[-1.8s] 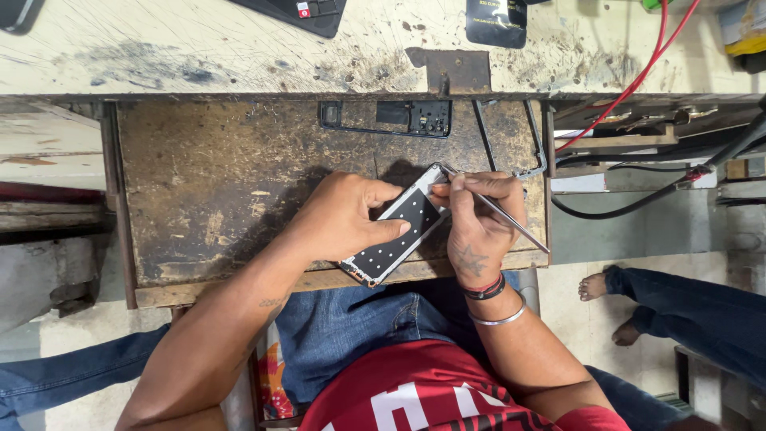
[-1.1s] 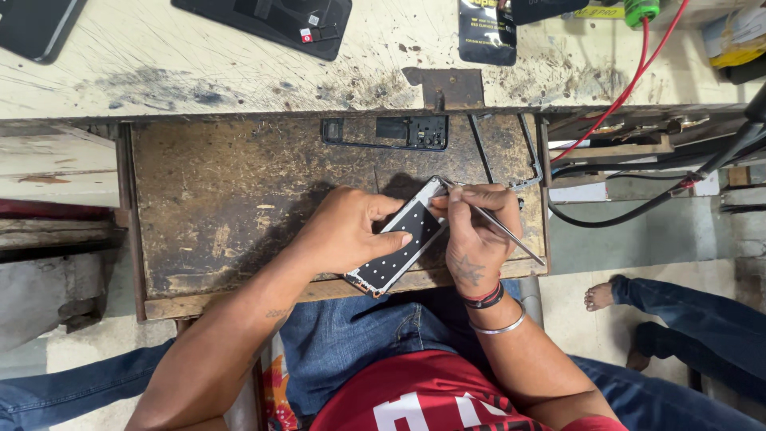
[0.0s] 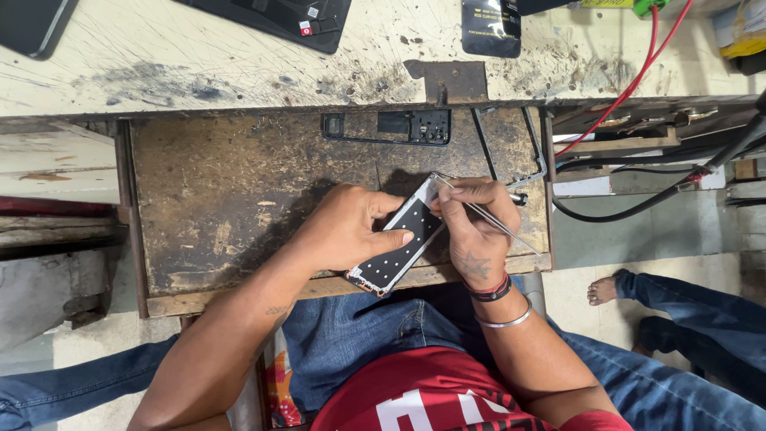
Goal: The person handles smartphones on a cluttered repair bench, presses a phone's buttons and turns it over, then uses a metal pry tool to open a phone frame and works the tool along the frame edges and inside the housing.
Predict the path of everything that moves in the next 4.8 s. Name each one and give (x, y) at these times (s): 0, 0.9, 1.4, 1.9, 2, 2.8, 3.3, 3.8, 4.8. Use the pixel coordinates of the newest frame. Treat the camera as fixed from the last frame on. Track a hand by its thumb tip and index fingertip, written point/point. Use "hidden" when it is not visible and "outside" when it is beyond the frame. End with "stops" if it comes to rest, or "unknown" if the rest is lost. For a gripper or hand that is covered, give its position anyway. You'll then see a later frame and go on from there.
silver phone frame with black dotted panel: (401, 236) (405, 229) (422, 244) (439, 254) (447, 257) (450, 293) (430, 252) (424, 223) (434, 228)
metal tweezers used as pry tool: (488, 217) (512, 226) (496, 261) (521, 264) (531, 269) (538, 320) (513, 263) (504, 220) (512, 214)
left hand: (406, 239)/(414, 224) (406, 220)/(411, 214) (411, 221)/(404, 240) (418, 219)/(416, 232) (423, 229)/(426, 228) (423, 266)/(418, 272) (400, 236)/(409, 220) (400, 169)/(405, 187) (417, 210)/(424, 202)
right hand: (443, 195)/(453, 198) (486, 201)/(491, 196) (449, 248)/(427, 248) (468, 253)/(451, 264) (477, 255)/(457, 264) (479, 298)/(467, 300) (457, 249)/(452, 266) (450, 217)/(437, 229) (459, 215)/(459, 233)

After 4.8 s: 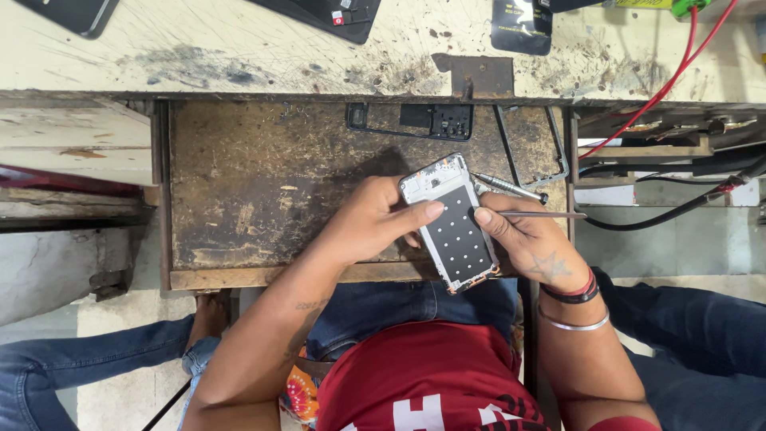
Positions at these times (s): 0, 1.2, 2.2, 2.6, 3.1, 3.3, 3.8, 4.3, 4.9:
metal tweezers used as pry tool: (530, 214) (484, 207) (476, 216) (478, 213) (473, 214) (476, 212) (482, 207) (496, 205) (508, 197)
right hand: (476, 212)/(475, 230) (427, 199)/(437, 191) (424, 199)/(429, 197) (423, 197)/(429, 196) (422, 196)/(428, 194) (424, 192)/(429, 189) (432, 187)/(438, 185) (445, 180)/(452, 179) (458, 167)/(467, 167)

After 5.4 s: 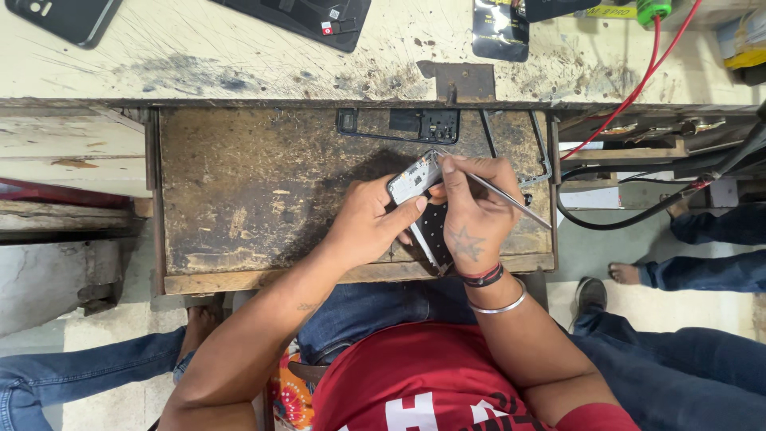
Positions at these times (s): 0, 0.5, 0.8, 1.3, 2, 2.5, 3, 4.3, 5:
silver phone frame with black dotted panel: (433, 213) (434, 213) (434, 214) (436, 213) (436, 211) (436, 209) (433, 204) (425, 188) (415, 173)
metal tweezers used as pry tool: (498, 192) (499, 196) (501, 198) (496, 196) (480, 201) (464, 205) (496, 194) (510, 201) (565, 202)
left hand: (423, 201)/(424, 200) (423, 203)/(427, 198) (424, 201)/(427, 198) (425, 203)/(424, 203) (424, 198)/(424, 195) (421, 199)/(422, 194) (422, 195)/(424, 184) (402, 182)/(407, 175) (385, 171)/(392, 159)
right hand: (450, 163)/(459, 163) (452, 165)/(462, 167) (454, 168)/(462, 171) (445, 166)/(454, 166) (428, 174)/(437, 173) (424, 179)/(430, 177) (447, 160)/(455, 162) (475, 182)/(483, 180) (547, 183)/(520, 177)

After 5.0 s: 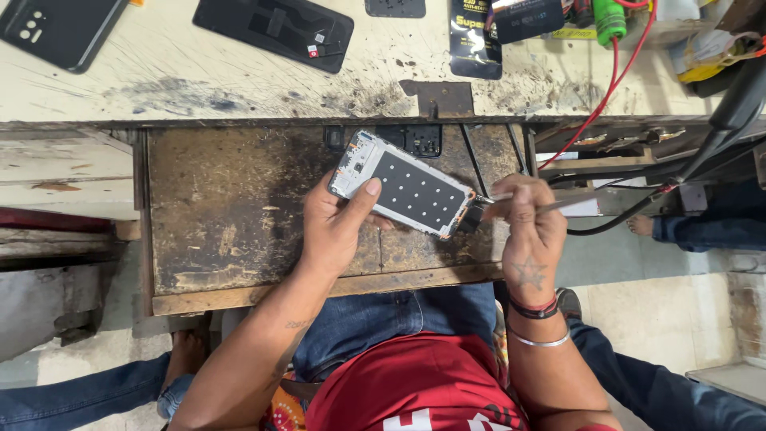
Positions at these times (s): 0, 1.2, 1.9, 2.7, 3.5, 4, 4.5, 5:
silver phone frame with black dotted panel: (402, 186) (431, 216) (434, 221) (422, 198) stops
metal tweezers used as pry tool: (545, 208) (493, 187) (447, 227) (591, 136) (457, 212) (446, 221) stops
left hand: (373, 185)/(379, 173) (414, 214)/(425, 191) (413, 216)/(422, 196) (402, 198)/(415, 176) (401, 206)/(410, 176) stops
right hand: (527, 191)/(502, 186) (471, 182)/(472, 166) (453, 195)/(445, 185) (568, 159)/(540, 166) (404, 210)/(415, 201) (391, 210)/(400, 208) stops

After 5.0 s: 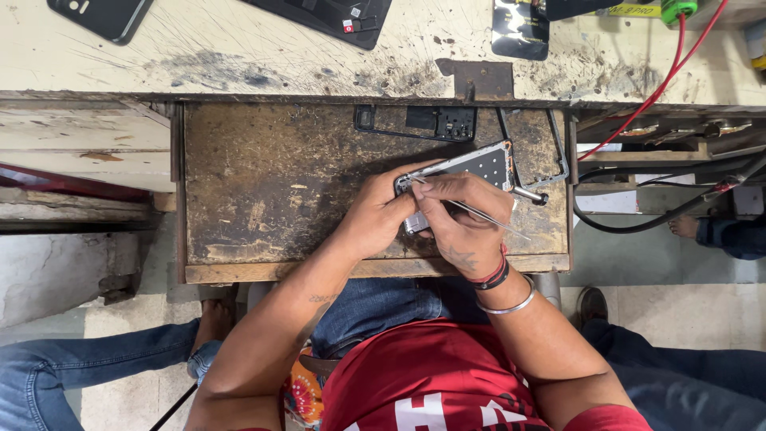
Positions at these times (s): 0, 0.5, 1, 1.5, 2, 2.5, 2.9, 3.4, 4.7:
metal tweezers used as pry tool: (472, 210) (469, 205) (486, 204) (494, 199) (521, 187) (511, 192) (533, 180) (540, 175) (543, 189)
right hand: (417, 190)/(427, 189) (422, 189)/(431, 187) (435, 183)/(440, 180) (441, 177)/(444, 173) (463, 166)/(470, 165) (456, 172)/(463, 170) (475, 156)/(485, 156) (483, 152)/(492, 153) (492, 161)/(497, 154)

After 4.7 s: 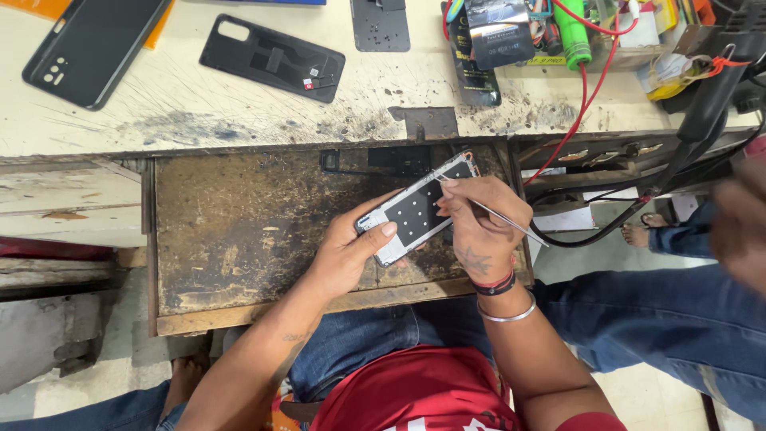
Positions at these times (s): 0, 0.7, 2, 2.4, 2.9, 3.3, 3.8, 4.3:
metal tweezers used as pry tool: (493, 212) (497, 210) (518, 198) (522, 196) (530, 191) (529, 189) (542, 192) (532, 187)
left hand: (394, 225)/(407, 194) (393, 225)/(407, 194) (394, 226)/(409, 192) (393, 228)/(407, 192) (393, 228)/(407, 193) (392, 229)/(408, 191) (388, 220)/(400, 185) (388, 216)/(395, 180)
right hand: (446, 191)/(449, 184) (451, 188)/(453, 181) (463, 175)/(468, 168) (464, 174)/(470, 169) (474, 166)/(479, 162) (480, 159)/(486, 158) (507, 157)/(513, 152) (491, 170)/(466, 170)

